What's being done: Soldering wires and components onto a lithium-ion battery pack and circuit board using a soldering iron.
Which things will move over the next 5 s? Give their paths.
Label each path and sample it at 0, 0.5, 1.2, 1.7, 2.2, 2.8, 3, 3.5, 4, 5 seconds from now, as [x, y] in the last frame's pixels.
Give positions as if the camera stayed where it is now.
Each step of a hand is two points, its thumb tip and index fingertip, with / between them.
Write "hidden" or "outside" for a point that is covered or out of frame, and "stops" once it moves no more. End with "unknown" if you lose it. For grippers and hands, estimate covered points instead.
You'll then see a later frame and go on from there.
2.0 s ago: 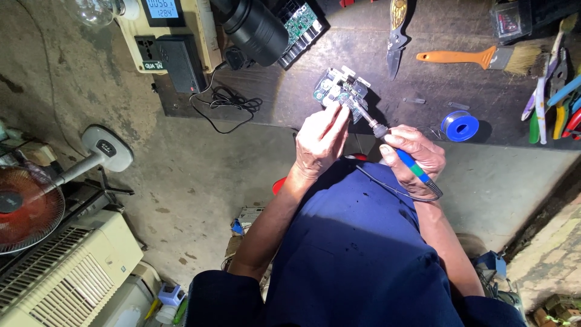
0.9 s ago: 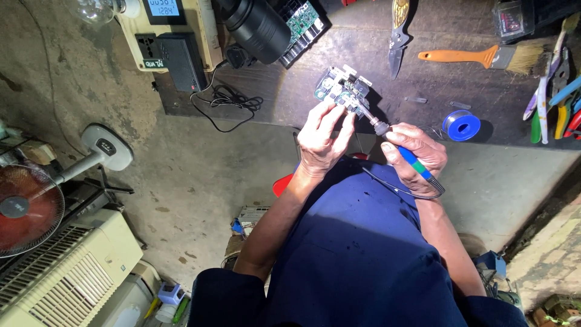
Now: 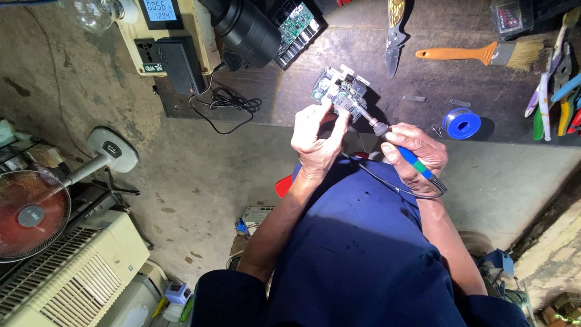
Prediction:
blue and green soldering iron: [398, 146] [398, 146] [398, 146] [399, 146] [399, 143] [379, 136] [384, 137] [403, 149] [398, 147] [400, 144]
blue spool of solder wire: [462, 124] [462, 124] [462, 124] [462, 124] [462, 124] [392, 123] [363, 122] [277, 121] [272, 107] [260, 111]
left hand: [346, 112]/[330, 101] [345, 113]/[333, 105] [346, 114]/[333, 106] [348, 115]/[332, 105] [384, 49]/[379, 47] [456, 137]/[475, 138] [455, 140]/[476, 126] [286, 129]/[268, 101] [291, 118]/[273, 89] [311, 97]/[296, 81]
right hand: [384, 144]/[390, 137] [384, 143]/[390, 136] [384, 143]/[391, 136] [385, 141]/[391, 134] [388, 141]/[390, 139] [414, 152]/[412, 136] [419, 153]/[422, 138] [383, 150]/[389, 141] [382, 146]/[390, 138] [385, 144]/[393, 137]

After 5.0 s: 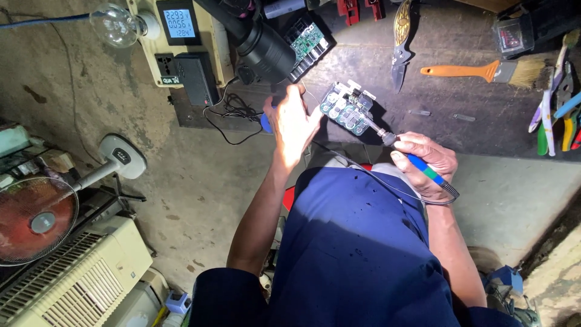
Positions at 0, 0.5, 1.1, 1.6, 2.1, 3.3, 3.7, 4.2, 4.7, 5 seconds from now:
left hand: [319, 106]/[305, 91] [309, 92]/[303, 102] [312, 92]/[307, 99] [310, 125]/[317, 117] [325, 112]/[331, 109] [336, 105]/[334, 111] stops

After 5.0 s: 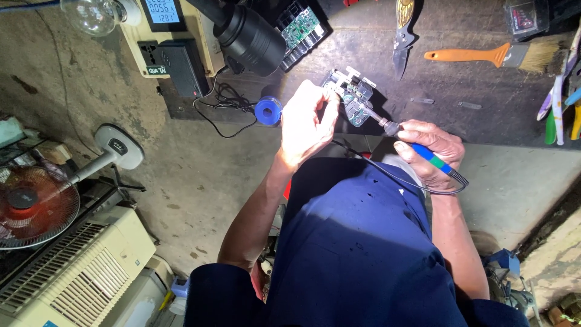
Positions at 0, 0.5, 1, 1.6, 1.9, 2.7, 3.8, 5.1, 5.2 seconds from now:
left hand: [334, 98]/[333, 101] [340, 101]/[339, 100] [337, 102]/[338, 103] [337, 103]/[339, 104] [336, 103]/[338, 105] [337, 101]/[340, 99] [341, 101]/[341, 98] [411, 40]/[400, 28] [401, 38]/[402, 27]
right hand: [395, 145]/[403, 135] [394, 144]/[402, 135] [393, 145]/[402, 136] [396, 142]/[403, 135] [395, 140]/[403, 134] [395, 139]/[404, 134] [396, 139]/[404, 135] [403, 136]/[405, 132] [403, 135]/[405, 130]

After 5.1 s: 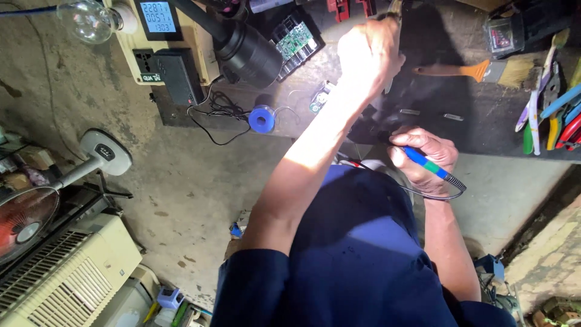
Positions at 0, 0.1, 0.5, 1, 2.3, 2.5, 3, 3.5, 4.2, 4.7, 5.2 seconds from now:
blue and green soldering iron: [406, 151] [406, 150] [407, 145] [407, 143] [406, 144] [406, 144] [423, 148] [433, 144] [449, 142] stops
folding knife with gold handle: [393, 45] [393, 46] [356, 95] [295, 145] [302, 134] stops
left hand: [398, 55]/[387, 43] [388, 52]/[389, 42] [379, 89]/[374, 73] [317, 129]/[317, 122] [327, 118]/[313, 117] [326, 118]/[314, 117] [325, 118]/[313, 123] stops
right hand: [392, 145]/[393, 141] [392, 145]/[393, 140] [392, 145]/[396, 139] [391, 143]/[398, 137] [390, 143]/[398, 138] [388, 143]/[395, 138] [412, 149]/[419, 144] [431, 149]/[435, 139] [446, 147]/[448, 137] [444, 149]/[447, 139] [442, 152]/[445, 142]

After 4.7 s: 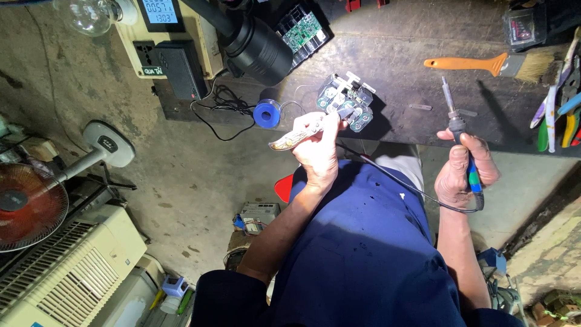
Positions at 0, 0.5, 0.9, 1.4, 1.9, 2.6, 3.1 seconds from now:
blue and green soldering iron: [461, 141] [460, 143] [458, 145] [458, 146] [459, 148] stops
right hand: [457, 147]/[461, 137] [455, 150]/[458, 140] [453, 152]/[456, 141] [454, 154]/[457, 143] [455, 155]/[458, 145] stops

